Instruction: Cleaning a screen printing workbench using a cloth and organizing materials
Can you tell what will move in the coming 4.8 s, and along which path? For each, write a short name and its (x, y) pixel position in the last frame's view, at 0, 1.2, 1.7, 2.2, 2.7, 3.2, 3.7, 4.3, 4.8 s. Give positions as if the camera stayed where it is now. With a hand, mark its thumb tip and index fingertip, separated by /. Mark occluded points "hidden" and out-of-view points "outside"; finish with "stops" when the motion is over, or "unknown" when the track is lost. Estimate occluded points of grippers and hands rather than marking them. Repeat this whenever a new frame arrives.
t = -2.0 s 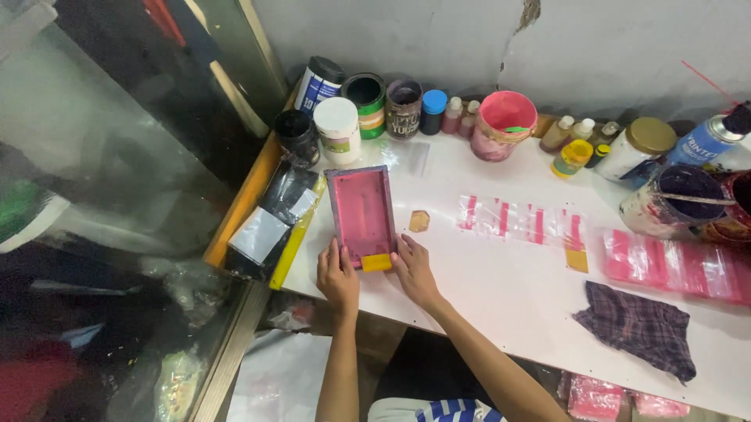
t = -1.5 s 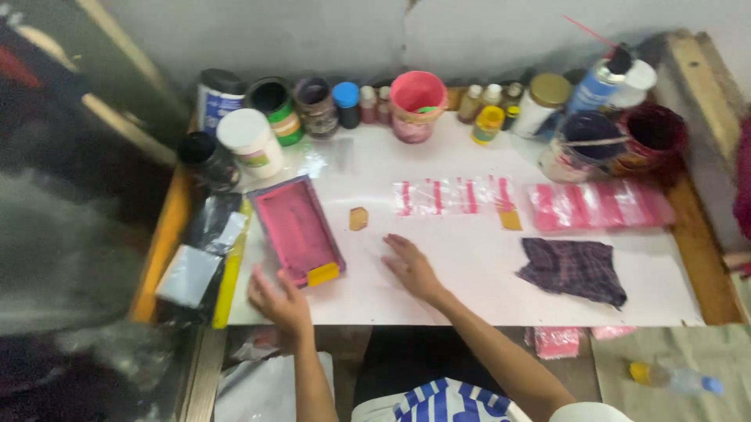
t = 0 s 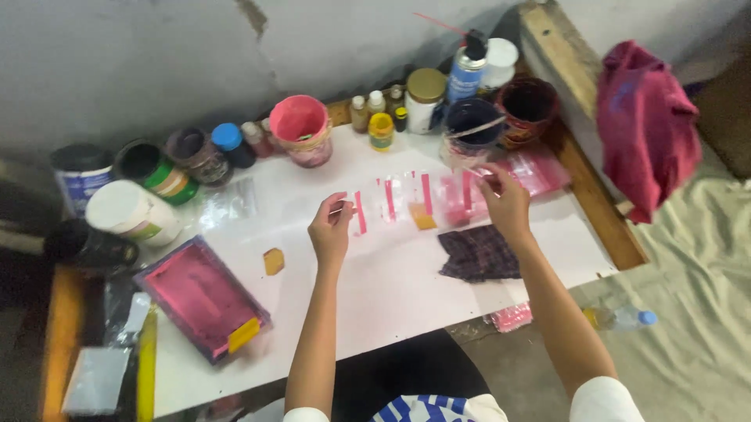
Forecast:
clear plastic strip with pink stripes: (411, 197) (486, 186) (499, 185) stops
dark plaid cloth: (481, 253) (481, 253) (457, 265) (372, 299) (358, 316) (352, 276) (347, 255) (360, 280) (361, 291)
left hand: (348, 205)/(344, 195) (433, 204)/(411, 194) (433, 267)/(430, 271) (359, 300)/(347, 299) (341, 303)/(329, 306) (338, 301)/(317, 280) (293, 332)/(290, 326) (336, 309)/(323, 301) (319, 306)/(316, 296)
right hand: (479, 182)/(481, 162) (544, 184)/(549, 165) (448, 281)/(441, 264) (372, 288)/(370, 281) (355, 281)/(353, 281) (355, 261)/(368, 257) (428, 219)/(427, 213) (350, 250)/(368, 223) (344, 269)/(339, 248)

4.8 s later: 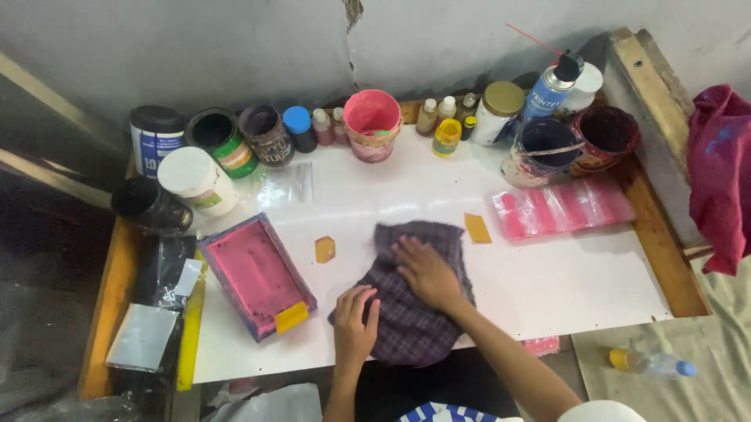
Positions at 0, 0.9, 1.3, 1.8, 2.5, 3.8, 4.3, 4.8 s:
dark plaid cloth: (413, 293) (413, 259) (392, 279) (410, 211) (448, 234) (450, 200) (441, 200) (460, 260)
left hand: (377, 302)/(375, 292) (367, 303)/(367, 293) (352, 306)/(350, 294) (359, 302)/(356, 289) (362, 301)/(359, 288) (367, 299)/(363, 286) stops
right hand: (398, 269)/(394, 246) (422, 209)/(426, 201) (368, 291)/(368, 264) (386, 215)/(383, 194) (423, 233)/(423, 209) (433, 187)/(456, 167) (425, 190)/(446, 167) (444, 258)/(459, 226)

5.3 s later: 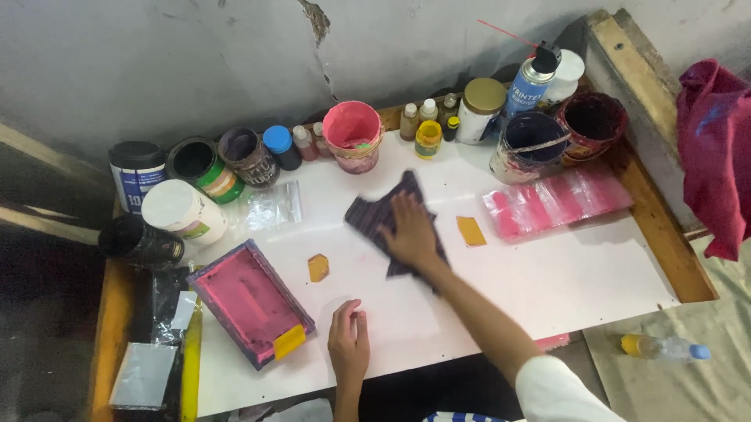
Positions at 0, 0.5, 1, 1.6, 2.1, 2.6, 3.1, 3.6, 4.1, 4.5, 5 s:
dark plaid cloth: (398, 226) (439, 221) (489, 282) (520, 284) (545, 279) (548, 293) (456, 259) (417, 266) (372, 218) (376, 287) (375, 212)
left hand: (360, 315)/(360, 304) (356, 320)/(362, 323) (358, 321)/(364, 332) (360, 320)/(364, 328) (363, 320)/(365, 327) (362, 322)/(364, 327) (361, 322)/(366, 333) (364, 318)/(366, 327) stops
right hand: (379, 227)/(396, 197) (420, 217)/(430, 189) (471, 280)/(462, 261) (496, 280)/(489, 272) (519, 266)/(508, 261) (519, 293)/(499, 272) (425, 255)/(428, 224) (390, 264)/(391, 236) (347, 211)/(342, 193) (346, 293)/(333, 275) (354, 199)/(351, 182)

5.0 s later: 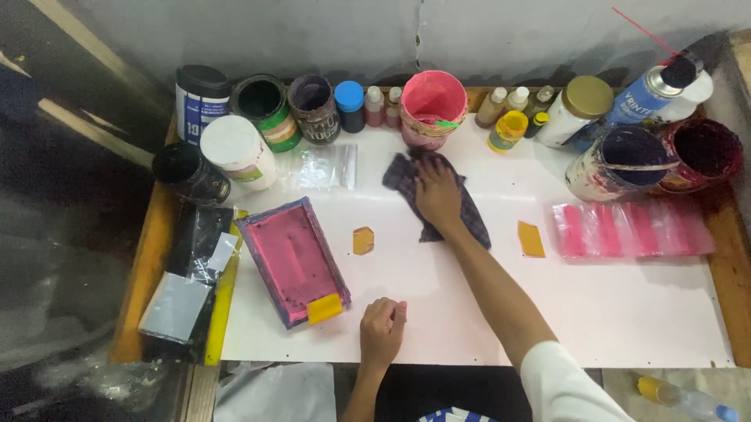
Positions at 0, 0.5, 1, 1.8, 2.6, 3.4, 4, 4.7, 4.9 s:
dark plaid cloth: (435, 197) (427, 194) (427, 218) (423, 272) (441, 308) (479, 230) (481, 229) (479, 255) (507, 297)
left hand: (405, 305)/(402, 313) (401, 307)/(399, 316) (403, 303)/(401, 314) (401, 303)/(394, 319) (400, 306)/(394, 323) (403, 303)/(398, 316) (403, 303)/(394, 321) (399, 302)/(397, 311) (405, 296)/(397, 295)
right hand: (417, 179)/(416, 160) (407, 177)/(406, 159) (404, 205)/(429, 180) (394, 269)/(396, 238) (408, 306)/(409, 272) (458, 207)/(492, 189) (459, 204)/(499, 185) (462, 235)/(470, 213) (490, 271)/(490, 261)

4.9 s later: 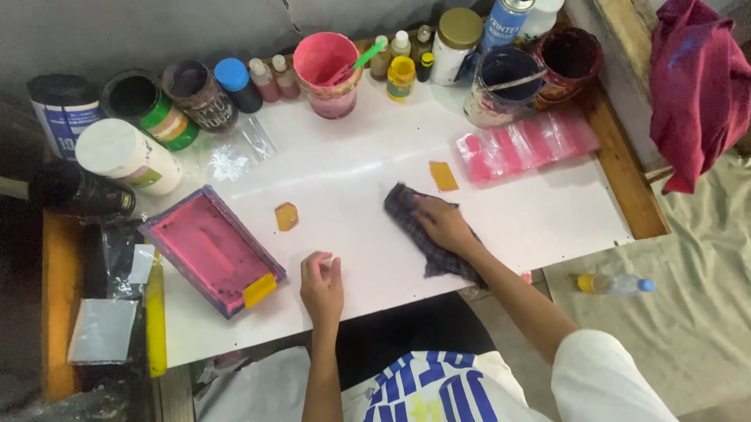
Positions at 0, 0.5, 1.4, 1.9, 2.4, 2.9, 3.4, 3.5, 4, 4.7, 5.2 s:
dark plaid cloth: (434, 234) (377, 254) (415, 241) (418, 197) (395, 194) (375, 174) (404, 190) (394, 211) (469, 246) (393, 194) (393, 187)
left hand: (336, 258)/(329, 259) (378, 237)/(363, 220) (385, 240)/(396, 226) (358, 230)/(363, 220) (363, 226)/(365, 218) (360, 227)/(363, 219) (356, 228)/(367, 239) (353, 228)/(365, 243) (358, 234)/(366, 260) (352, 251)/(359, 250) (330, 257)/(344, 270)
right hand: (414, 214)/(413, 206) (372, 214)/(368, 217) (402, 200)/(412, 215) (384, 195)/(404, 171) (383, 183)/(379, 164) (366, 160)/(367, 138) (395, 177)/(405, 155) (380, 202)/(386, 178) (452, 242)/(449, 216) (384, 180)/(387, 158) (383, 176)/(386, 151)

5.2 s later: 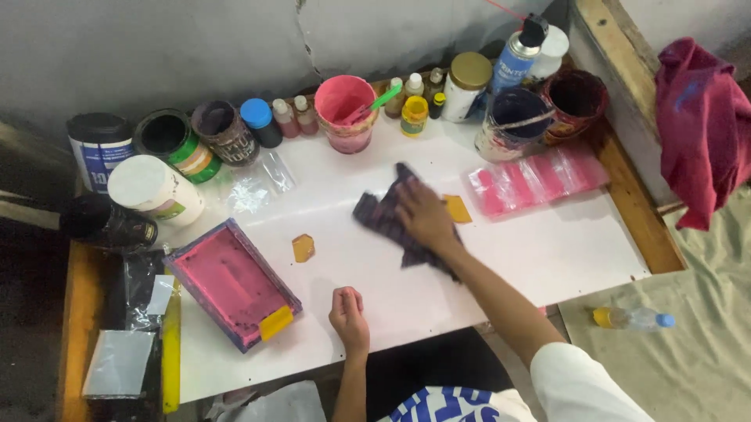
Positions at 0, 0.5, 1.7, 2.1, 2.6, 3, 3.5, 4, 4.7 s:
dark plaid cloth: (406, 220) (354, 249) (329, 251) (380, 236) (377, 197) (410, 202) (409, 212) (418, 210) (425, 287)
right hand: (396, 209)/(399, 185) (338, 240)/(339, 213) (297, 248)/(284, 231) (354, 226)/(344, 210) (353, 184)/(344, 170) (393, 184)/(391, 166) (389, 198)/(403, 171) (395, 183)/(428, 157) (399, 266)/(418, 230)

